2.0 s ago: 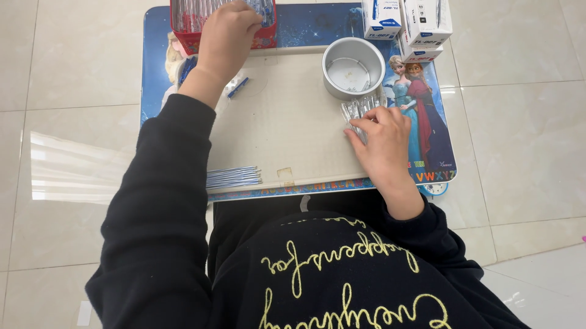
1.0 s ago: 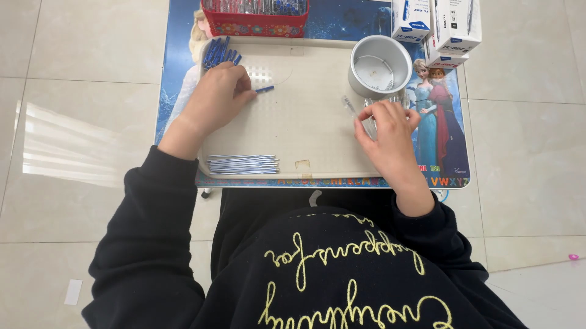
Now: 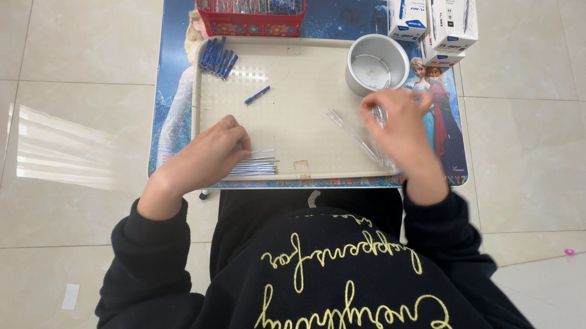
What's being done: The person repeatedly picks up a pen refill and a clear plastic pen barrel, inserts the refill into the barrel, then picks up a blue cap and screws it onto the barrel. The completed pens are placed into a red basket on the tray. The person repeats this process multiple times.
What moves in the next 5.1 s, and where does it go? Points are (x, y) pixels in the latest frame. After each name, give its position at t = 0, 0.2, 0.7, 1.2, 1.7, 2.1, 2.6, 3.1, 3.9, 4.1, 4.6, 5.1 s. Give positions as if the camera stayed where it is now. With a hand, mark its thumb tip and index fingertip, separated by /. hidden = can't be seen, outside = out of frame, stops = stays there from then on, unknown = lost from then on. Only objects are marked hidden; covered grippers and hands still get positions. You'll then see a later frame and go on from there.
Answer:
blue-striped pen refill: (247, 153) (244, 133) (249, 153) (252, 155) (261, 161) (312, 151) (325, 132) (324, 156) hidden hidden hidden hidden
left hand: (242, 154)/(243, 154) (241, 134)/(239, 136) (243, 152)/(241, 155) (246, 153)/(244, 158) (258, 161)/(257, 163) (304, 160)/(320, 145) (321, 137)/(333, 125) (336, 157)/(335, 163) (348, 193)/(346, 195) (351, 190)/(351, 185) (345, 205)/(350, 209) (382, 109)/(377, 114)
right hand: (361, 110)/(361, 105) (372, 59)/(369, 59) (359, 60)/(359, 68) (362, 60)/(359, 62) (372, 70)/(365, 68) (378, 86)/(372, 76) (353, 96)/(353, 88) (359, 90)/(361, 88) (360, 88)/(362, 88) (361, 89)/(363, 88) (363, 88)/(366, 87) (410, 66)/(408, 64)

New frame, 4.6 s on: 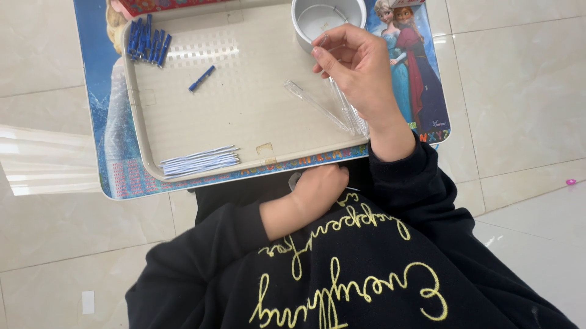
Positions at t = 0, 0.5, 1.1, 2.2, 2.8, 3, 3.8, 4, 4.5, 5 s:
clear plastic pen barrel: (317, 105) (317, 105) (317, 105) (317, 105) (311, 105) (305, 99) (305, 119) (305, 120) (304, 118) (332, 101)
blue-striped pen refill: hidden hidden (311, 28) (303, 84) (218, 105) (221, 113) (234, 126) (241, 127) (256, 125) hidden
left hand: (328, 178)/(334, 182) (331, 74)/(328, 81) (322, 29)/(321, 12) (296, 88)/(309, 54) (216, 107)/(226, 94) (218, 111)/(230, 103) (236, 126)/(244, 120) (237, 127)/(244, 121) (245, 130)/(259, 107) (195, 90)/(183, 79)
right hand: (312, 50)/(315, 49) (360, 12)/(360, 11) (361, 19)/(352, 16) (304, 85)/(302, 79) (302, 106)/(294, 96) (291, 102)/(275, 87) (283, 118)/(265, 98) (280, 121)/(263, 101) (281, 120)/(265, 113) (303, 100)/(302, 88)

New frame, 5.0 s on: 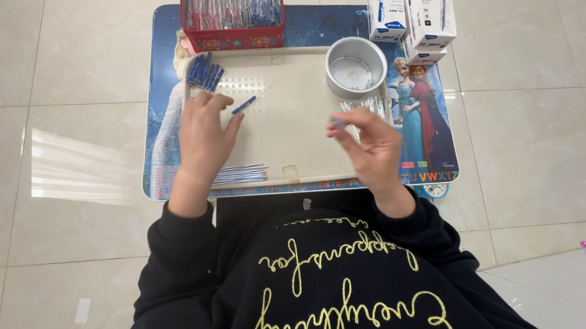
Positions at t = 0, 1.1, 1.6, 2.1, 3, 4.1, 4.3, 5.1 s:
blue pen cap: (244, 105) (276, 140) (289, 140) (291, 142) hidden hidden hidden hidden
clear plastic pen barrel: (355, 132) (312, 139) (314, 140) (314, 142) hidden hidden hidden hidden
left hand: (238, 114)/(230, 105) (259, 141)/(267, 139) (283, 143)/(279, 122) (284, 149)/(282, 145) (266, 5)/(260, 13) (231, 172)/(232, 167) (229, 173)/(229, 170) (224, 162)/(221, 166)
right hand: (331, 129)/(332, 119) (298, 140)/(295, 132) (298, 142)/(296, 135) (298, 145)/(295, 137) (325, 128)/(327, 121) (326, 121)/(322, 118) (330, 121)/(326, 117) (352, 66)/(351, 70)

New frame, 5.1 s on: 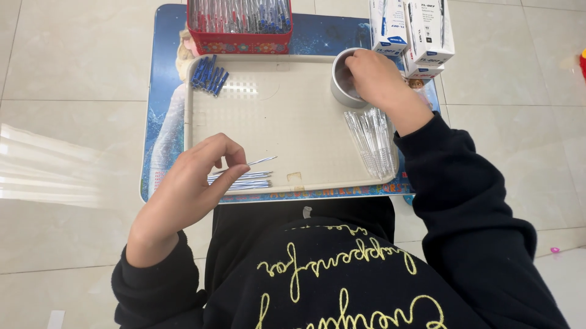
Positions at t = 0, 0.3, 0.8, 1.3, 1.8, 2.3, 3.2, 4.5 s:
blue-striped pen refill: (248, 164) (251, 167) (289, 154) (315, 152) (315, 151) (303, 150) (290, 145) hidden
left hand: (242, 166)/(238, 170) (246, 168)/(243, 173) (284, 162)/(293, 150) (311, 160)/(322, 147) (312, 157)/(321, 145) (300, 157)/(309, 144) (279, 152)/(288, 144) (221, 97)/(215, 88)
right hand: (359, 75)/(358, 79) (360, 74)/(352, 76) (347, 77)/(343, 71) (346, 108)/(340, 101) (335, 126)/(331, 114) (354, 129)/(359, 127) (340, 141)/(337, 137) (351, 129)/(352, 118)

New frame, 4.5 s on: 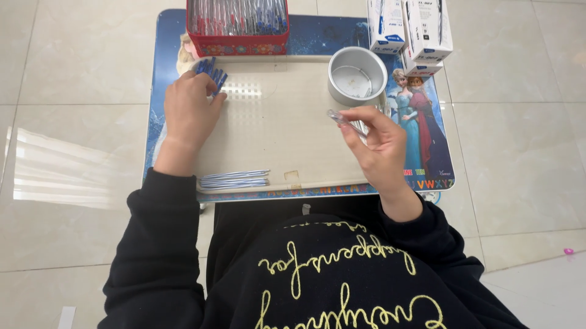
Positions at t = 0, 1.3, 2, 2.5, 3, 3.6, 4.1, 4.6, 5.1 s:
blue pen cap: (220, 83) (292, 137) (306, 143) (303, 112) hidden hidden hidden hidden hidden
clear plastic pen barrel: (353, 128) (325, 140) (326, 144) (325, 117) hidden hidden hidden hidden hidden
left hand: (218, 96)/(211, 88) (272, 136)/(280, 136) (290, 143)/(305, 134) (283, 111)/(290, 103) (270, 14)/(267, 23) (243, 141)/(238, 140) (231, 173)/(231, 179) (228, 169)/(227, 174) (230, 158)/(224, 163)
right hand: (342, 125)/(342, 114) (319, 141)/(310, 132) (322, 145)/(312, 137) (339, 133)/(340, 117) (356, 136)/(364, 130) (342, 139)/(350, 141) (368, 75)/(367, 78) (352, 77)/(349, 72) (354, 75)/(346, 72)

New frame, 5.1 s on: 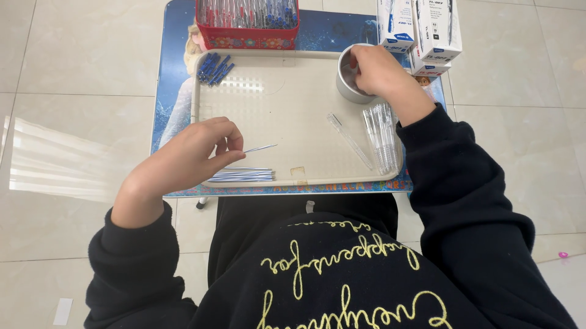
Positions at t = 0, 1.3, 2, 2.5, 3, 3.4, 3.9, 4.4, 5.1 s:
clear plastic pen barrel: (351, 142) hidden hidden (342, 132) (342, 134) (344, 135) (332, 144) (353, 139) (332, 129)
blue-striped pen refill: (246, 152) (328, 157) (322, 153) (287, 143) (283, 146) (281, 147) (292, 143) hidden hidden
left hand: (240, 153)/(234, 157) (325, 168)/(335, 155) (321, 162)/(329, 151) (284, 150)/(291, 141) (280, 149)/(286, 144) (276, 149)/(284, 145) (282, 142)/(291, 140) (226, 82)/(222, 73) (218, 88)/(216, 84)
right hand: (363, 73)/(354, 70) (351, 119)/(341, 112) (340, 133)/(332, 125) (340, 133)/(339, 132) (347, 135)/(337, 133) (349, 135)/(340, 133) (335, 144)/(326, 140) (355, 132)/(345, 128) (332, 127)/(324, 117)

